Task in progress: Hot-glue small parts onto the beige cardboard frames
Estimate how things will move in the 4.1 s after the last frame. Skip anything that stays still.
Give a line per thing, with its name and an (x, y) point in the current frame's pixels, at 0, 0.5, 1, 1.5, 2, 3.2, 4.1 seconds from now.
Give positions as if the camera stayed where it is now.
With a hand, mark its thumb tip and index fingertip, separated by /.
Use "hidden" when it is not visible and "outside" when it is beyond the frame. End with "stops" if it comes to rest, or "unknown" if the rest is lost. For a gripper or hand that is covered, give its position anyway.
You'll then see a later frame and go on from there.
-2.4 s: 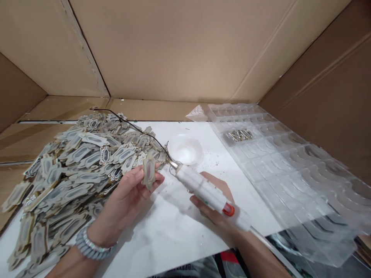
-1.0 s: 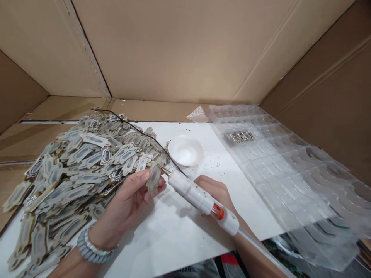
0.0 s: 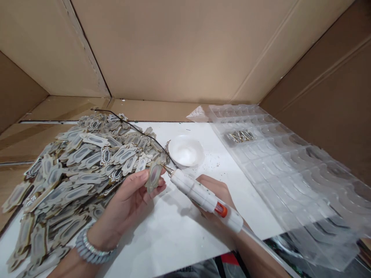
white hot glue gun: (201, 196) (217, 179) (215, 182) (221, 178) (221, 177) (195, 199) (196, 199)
beige cardboard frame with film window: hidden (211, 216) (211, 216) (211, 216) (207, 210) (144, 173) (144, 173)
left hand: (152, 174)/(158, 173) (152, 175)/(151, 154) unknown
right hand: (194, 193)/(202, 205) (199, 181)/(210, 195) (199, 187)/(205, 193) (201, 179)/(209, 191) (203, 178)/(209, 191) (195, 190)/(192, 199) (195, 192)/(194, 200)

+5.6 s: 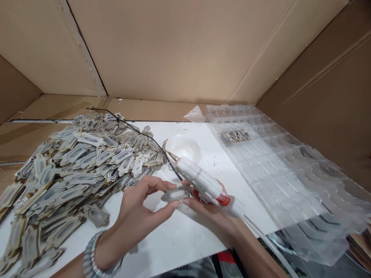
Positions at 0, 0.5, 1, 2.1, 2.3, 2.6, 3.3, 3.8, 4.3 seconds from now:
white hot glue gun: (202, 181) (205, 190) (207, 187) (195, 198) (195, 197) (194, 197) (194, 196) (200, 185) (230, 171)
beige cardboard frame with film window: (176, 194) (177, 206) (175, 205) (141, 174) (141, 174) (141, 174) (140, 173) (137, 169) (126, 158)
left hand: (174, 199)/(164, 192) (176, 195)/(178, 191) (173, 201)/(181, 189) (154, 179)/(150, 164) (154, 179)/(150, 165) (155, 178)/(150, 166) (153, 177)/(148, 163) (150, 172)/(145, 162) (133, 158)/(131, 143)
right hand: (181, 194)/(184, 188) (179, 210)/(183, 197) (186, 201)/(186, 188) (186, 199)/(187, 205) (187, 198)/(189, 206) (189, 200)/(190, 207) (189, 197)/(195, 206) (188, 188)/(199, 196) (212, 173)/(211, 177)

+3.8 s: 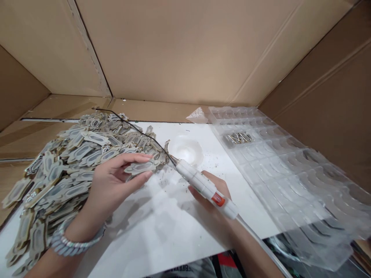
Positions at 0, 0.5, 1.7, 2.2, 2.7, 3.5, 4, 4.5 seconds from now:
white hot glue gun: (201, 185) (230, 170) (216, 163) stops
beige cardboard frame with film window: (141, 168) (130, 157) hidden hidden hidden hidden hidden hidden
left hand: (153, 171)/(148, 161) (137, 157)/(135, 143) (147, 167)/(148, 145) (148, 167)/(150, 147) (147, 166)/(151, 146) (147, 166)/(150, 145) (147, 166)/(150, 143) (148, 166)/(151, 147)
right hand: (190, 187)/(200, 196) (214, 173)/(212, 177) (251, 156)/(248, 150) (243, 130)/(246, 128) (242, 131)/(245, 128) unknown

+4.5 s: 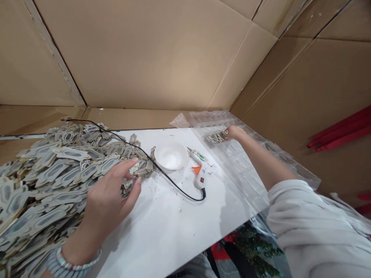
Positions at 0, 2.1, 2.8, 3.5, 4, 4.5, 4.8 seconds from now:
grey-beige ornate cardboard frame: hidden hidden hidden (196, 169) (170, 219) (176, 221) (176, 221)
beige ornate cardboard frame: hidden hidden hidden hidden (169, 213) (172, 204) (172, 204)
beige ornate cardboard frame: hidden hidden hidden hidden hidden (177, 210) (188, 204)
left hand: (136, 177)/(138, 157) (137, 179)/(141, 166) (138, 179)/(143, 164) (141, 181)/(147, 169) (149, 188)/(152, 185) (157, 198)/(161, 199) (158, 200)/(162, 204)

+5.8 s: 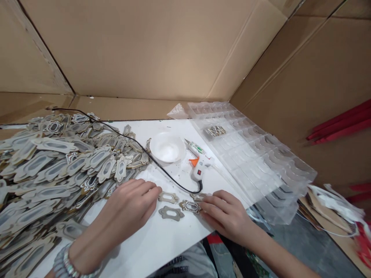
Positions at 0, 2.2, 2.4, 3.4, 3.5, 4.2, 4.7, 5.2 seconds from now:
grey-beige ornate cardboard frame: (172, 213) (172, 213) (172, 213) (164, 213) (163, 213) (167, 224) (165, 223) (162, 224)
beige ornate cardboard frame: (168, 198) (168, 198) (168, 198) (168, 198) (168, 198) (169, 199) (169, 199) (175, 214)
beige ornate cardboard frame: (190, 206) (190, 204) (190, 204) (190, 204) (190, 204) (184, 208) (178, 216) (185, 207)
beige ornate cardboard frame: (198, 198) (201, 198) (201, 198) (201, 198) (201, 198) (196, 200) (192, 210) (196, 204)
beige ornate cardboard frame: hidden hidden (223, 128) (143, 232) (154, 234) stops
left hand: (154, 194)/(158, 196) (152, 192)/(156, 196) (152, 191)/(156, 194) (141, 180)/(146, 177) (140, 180)/(146, 176) (161, 220)/(176, 220) (165, 203)/(172, 203) (172, 220)/(179, 225)
right hand: (202, 210)/(197, 207) (218, 126)/(220, 124) (219, 127)/(221, 126) (146, 232)/(152, 240) (153, 229)/(156, 231) (198, 216)/(191, 206) (191, 225)/(185, 218) (193, 218)/(189, 215)

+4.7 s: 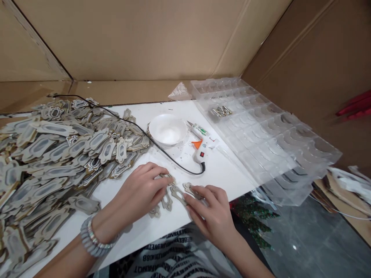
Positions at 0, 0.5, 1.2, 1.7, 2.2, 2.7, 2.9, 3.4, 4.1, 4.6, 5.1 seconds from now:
beige ornate cardboard frame: (170, 180) (176, 193) (172, 198) stops
beige ornate cardboard frame: (179, 195) (186, 187) (181, 192) stops
beige ornate cardboard frame: (191, 189) (196, 184) (192, 184) (190, 183) (186, 185) (182, 188) stops
beige ornate cardboard frame: (154, 211) (152, 209) (150, 207) (156, 206) (151, 207) (146, 211) stops
left hand: (165, 183)/(173, 183) (172, 198)/(179, 202) (154, 214)/(145, 190) (157, 214)/(156, 190) (154, 219)/(149, 185) unknown
right hand: (191, 203)/(185, 196) (193, 197)/(189, 194) (196, 190)/(191, 179) (193, 190)/(189, 178) (189, 193)/(185, 181) (186, 195)/(181, 183) (191, 188)/(188, 178) (191, 186)/(187, 178) (191, 187)/(187, 178) (191, 187)/(187, 179) (187, 199)/(179, 193)

